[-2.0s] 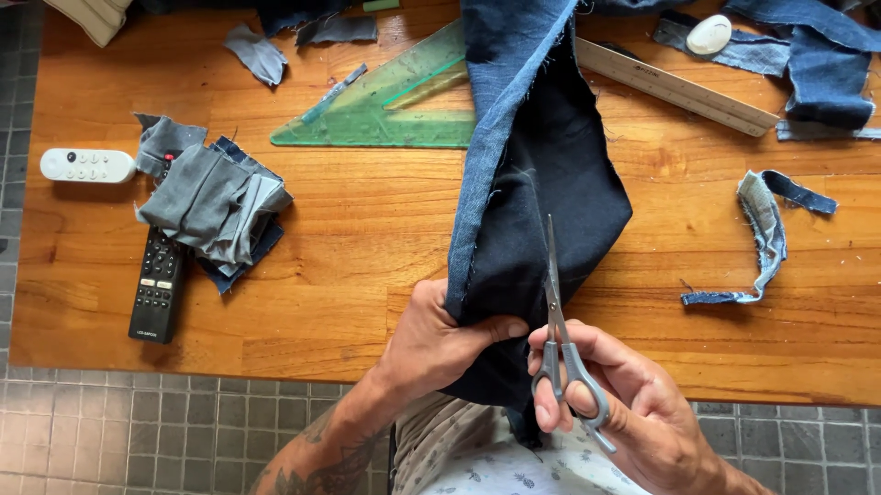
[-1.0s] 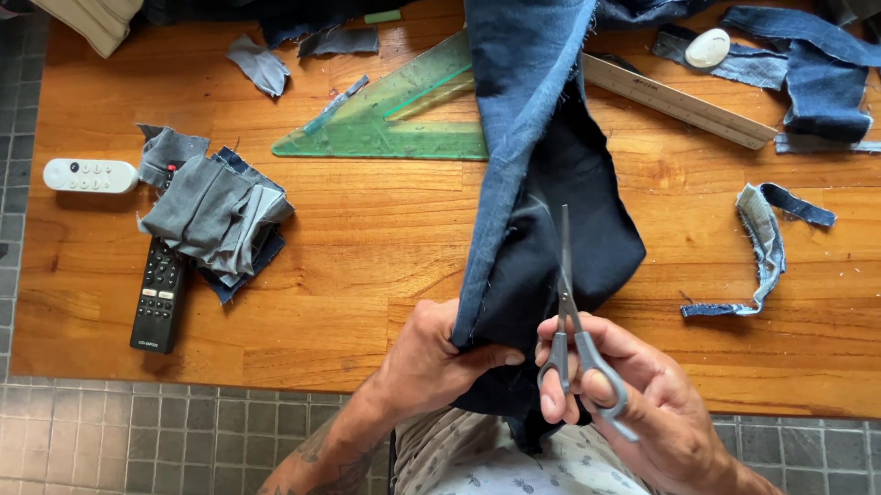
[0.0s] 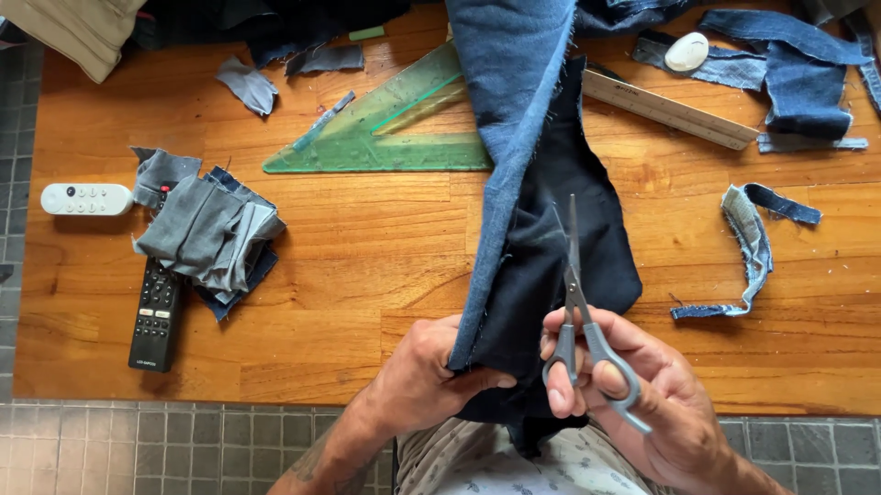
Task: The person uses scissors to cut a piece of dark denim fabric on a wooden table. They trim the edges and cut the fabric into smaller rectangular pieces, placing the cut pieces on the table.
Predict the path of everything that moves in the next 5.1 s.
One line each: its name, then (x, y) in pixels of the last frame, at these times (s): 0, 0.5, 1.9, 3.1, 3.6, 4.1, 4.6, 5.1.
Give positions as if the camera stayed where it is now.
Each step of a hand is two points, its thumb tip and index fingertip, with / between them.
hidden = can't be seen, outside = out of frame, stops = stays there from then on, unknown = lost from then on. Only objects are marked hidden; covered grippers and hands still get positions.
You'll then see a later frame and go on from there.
grey-handled scissors: (574, 300) (580, 319) (581, 373) (599, 390) (591, 388) (591, 387) (593, 397) (585, 412)
large dark denim fabric: (545, 213) (552, 220) (547, 211) (498, 219) (495, 219) (485, 212) (491, 213) (470, 210)
left hand: (513, 376)/(482, 371) (503, 410)/(486, 386) (511, 278)/(506, 182) (503, 383)/(549, 278) (509, 367)/(542, 267) (511, 373)/(544, 272) (503, 374)/(521, 311) (538, 399)/(583, 321)
right hand: (608, 375)/(551, 320) (602, 405)/(559, 343) (585, 435)/(562, 372) (676, 457)/(598, 413) (662, 454)/(589, 403) (658, 454)/(587, 406) (673, 484)/(590, 423) outside/(573, 431)

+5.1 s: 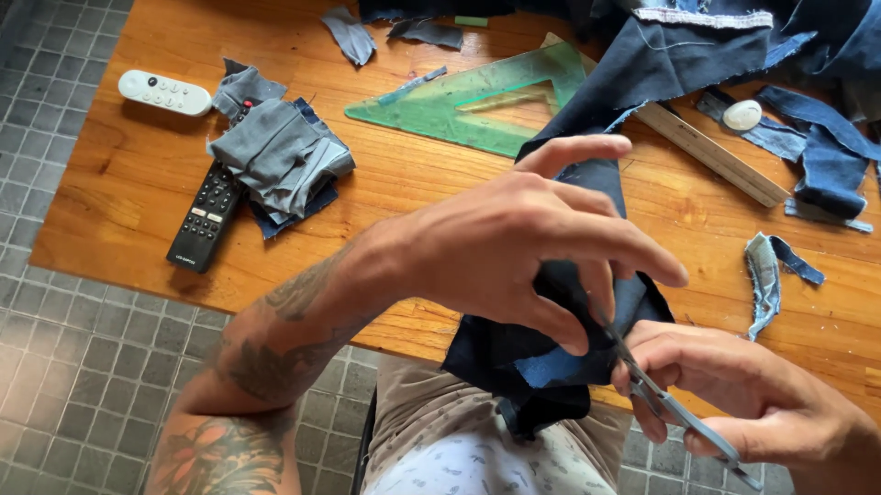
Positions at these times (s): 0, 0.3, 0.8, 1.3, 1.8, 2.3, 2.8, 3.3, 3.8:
grey-handled scissors: (636, 371) (630, 371) (622, 377) (615, 372) (634, 362) (634, 370) (625, 369) (629, 359) (631, 352)
large dark denim fabric: (585, 176) (576, 158) (572, 162) (575, 163) (585, 143) (578, 145) (577, 142) (582, 145) (584, 144)
left hand: (594, 355)/(675, 280) (602, 325)/(713, 283) (601, 318)/(702, 259) (597, 321)/(705, 257) (566, 331)/(656, 222) (590, 329)/(687, 239) (592, 330)/(698, 249) (572, 338)/(665, 253) (602, 332)/(675, 241)
right hand: (695, 441)/(616, 390) (694, 439)/(613, 384) (667, 430)/(601, 381) (660, 417)/(598, 372) (688, 431)/(618, 388) (684, 435)/(619, 399) (676, 428)/(608, 384) (664, 412)/(616, 376) (688, 430)/(617, 377)

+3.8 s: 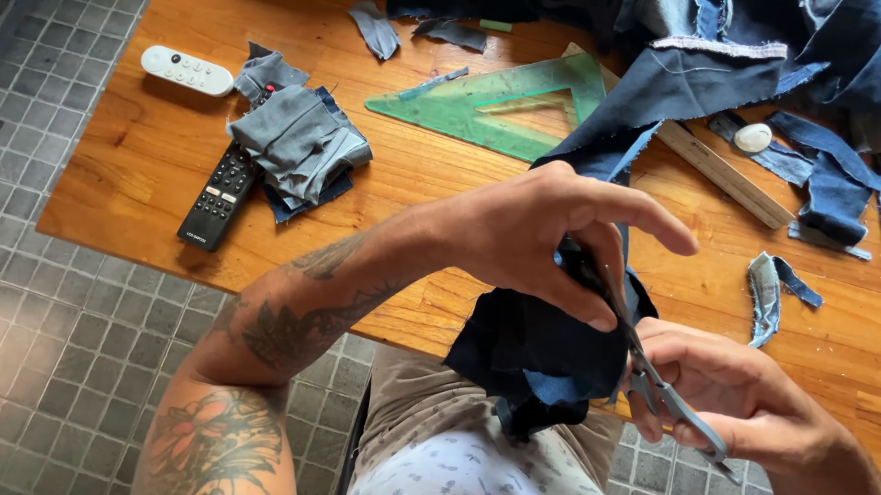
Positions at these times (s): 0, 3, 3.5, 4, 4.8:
grey-handled scissors: (637, 355) hidden (631, 275) (625, 392) (629, 262)
large dark denim fabric: (606, 148) (767, 159) stops
dark denim strip: hidden (521, 270) (518, 271) (515, 288) (529, 217)
left hand: (612, 332)/(690, 248) (488, 259)/(482, 255) (492, 264)/(509, 258) (528, 305)/(557, 255) (470, 281)/(475, 192)

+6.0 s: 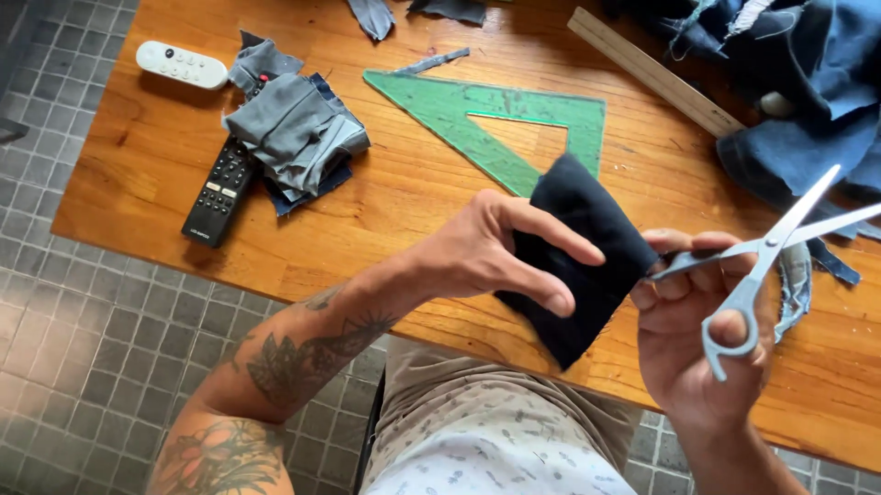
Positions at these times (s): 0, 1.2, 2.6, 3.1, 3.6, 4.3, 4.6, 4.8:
grey-handled scissors: (768, 247) (591, 364) (580, 360) (583, 349) stops
dark denim strip: (578, 258) (548, 268) (543, 272) stops
left hand: (564, 316)/(593, 266) (542, 316)/(592, 282) (544, 325)/(594, 290) (549, 335)/(601, 300) (553, 333)/(605, 298) (544, 323)/(599, 281) (537, 311)/(597, 273) (536, 308)/(599, 270)
right hand: (713, 322)/(705, 241) (623, 428)/(579, 382) (607, 425)/(568, 380) (612, 418)/(566, 368) (607, 409)/(566, 361) (616, 418)/(567, 369) (610, 415)/(567, 367) (609, 415)/(564, 369)

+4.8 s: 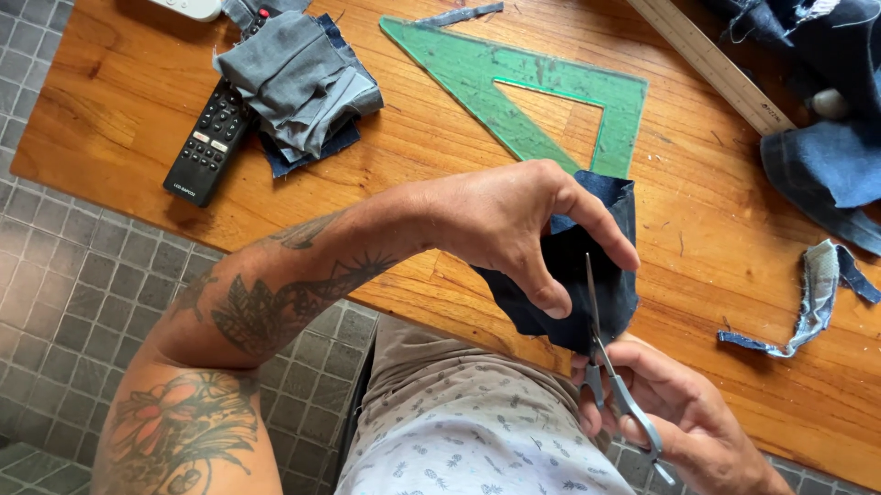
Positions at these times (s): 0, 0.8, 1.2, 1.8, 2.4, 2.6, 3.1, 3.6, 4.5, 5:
grey-handled scissors: (599, 348) (595, 347) (598, 342) (608, 331) (603, 328) (598, 325) (597, 322) (601, 316) (602, 296) (608, 287)
dark denim strip: (578, 272) (579, 272) (584, 270) (597, 269) (596, 265) (596, 262) (601, 261) (608, 260) (613, 256) (624, 253)
left hand: (562, 307)/(634, 271) (560, 308)/(634, 269) (566, 312)/(642, 270) (578, 316)/(650, 264) (577, 315)/(647, 265) (580, 315)/(648, 260) (574, 315)/(655, 256) (579, 314)/(663, 252) (577, 323)/(662, 262) (572, 320)/(666, 249)
right hand: (628, 426)/(578, 369) (613, 415)/(574, 362) (610, 407)/(575, 361) (629, 409)/(576, 350) (608, 397)/(577, 333) (601, 390)/(576, 331) (599, 389)/(579, 336) (603, 385)/(586, 328) (606, 363)/(586, 299) (625, 368)/(585, 308)

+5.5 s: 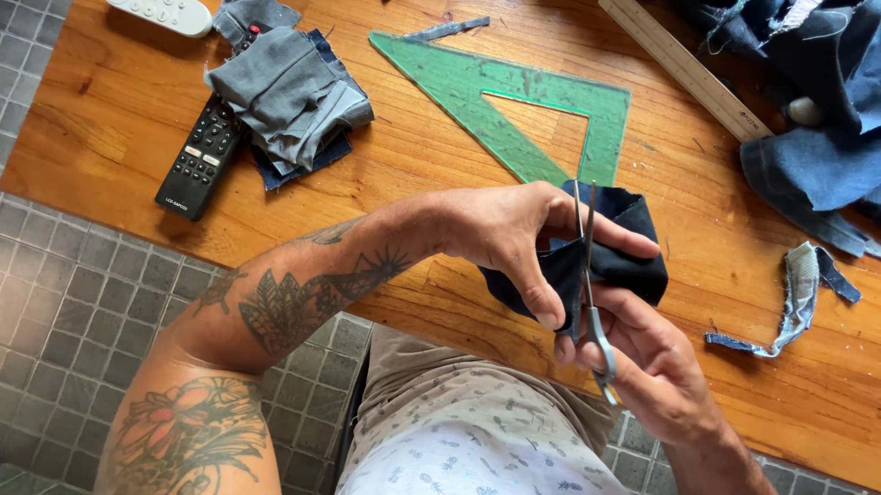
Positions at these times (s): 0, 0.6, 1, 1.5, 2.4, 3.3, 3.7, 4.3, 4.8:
grey-handled scissors: (586, 286) (779, 235) (675, 262) (642, 282) (697, 312) (587, 378) (576, 347) (581, 359) (601, 381)
dark denim strip: (606, 257) (620, 269) (557, 279) (514, 257) (550, 267) (582, 264) (577, 264) (573, 266) (593, 267)
left hand: (554, 327)/(653, 256) (584, 311)/(649, 280) (506, 275)/(527, 254) (449, 242)/(473, 184) (495, 258)/(553, 258) (554, 301)/(600, 252) (546, 299)/(600, 253) (548, 316)/(605, 251) (551, 316)/(592, 231)
right hand: (596, 358)/(575, 297) (795, 338)/(719, 253) (763, 328)/(649, 285) (630, 328)/(630, 279) (685, 376)/(669, 302) (611, 455)/(566, 388) (590, 416)/(559, 364) (591, 429)/(563, 368) (614, 460)/(581, 394)

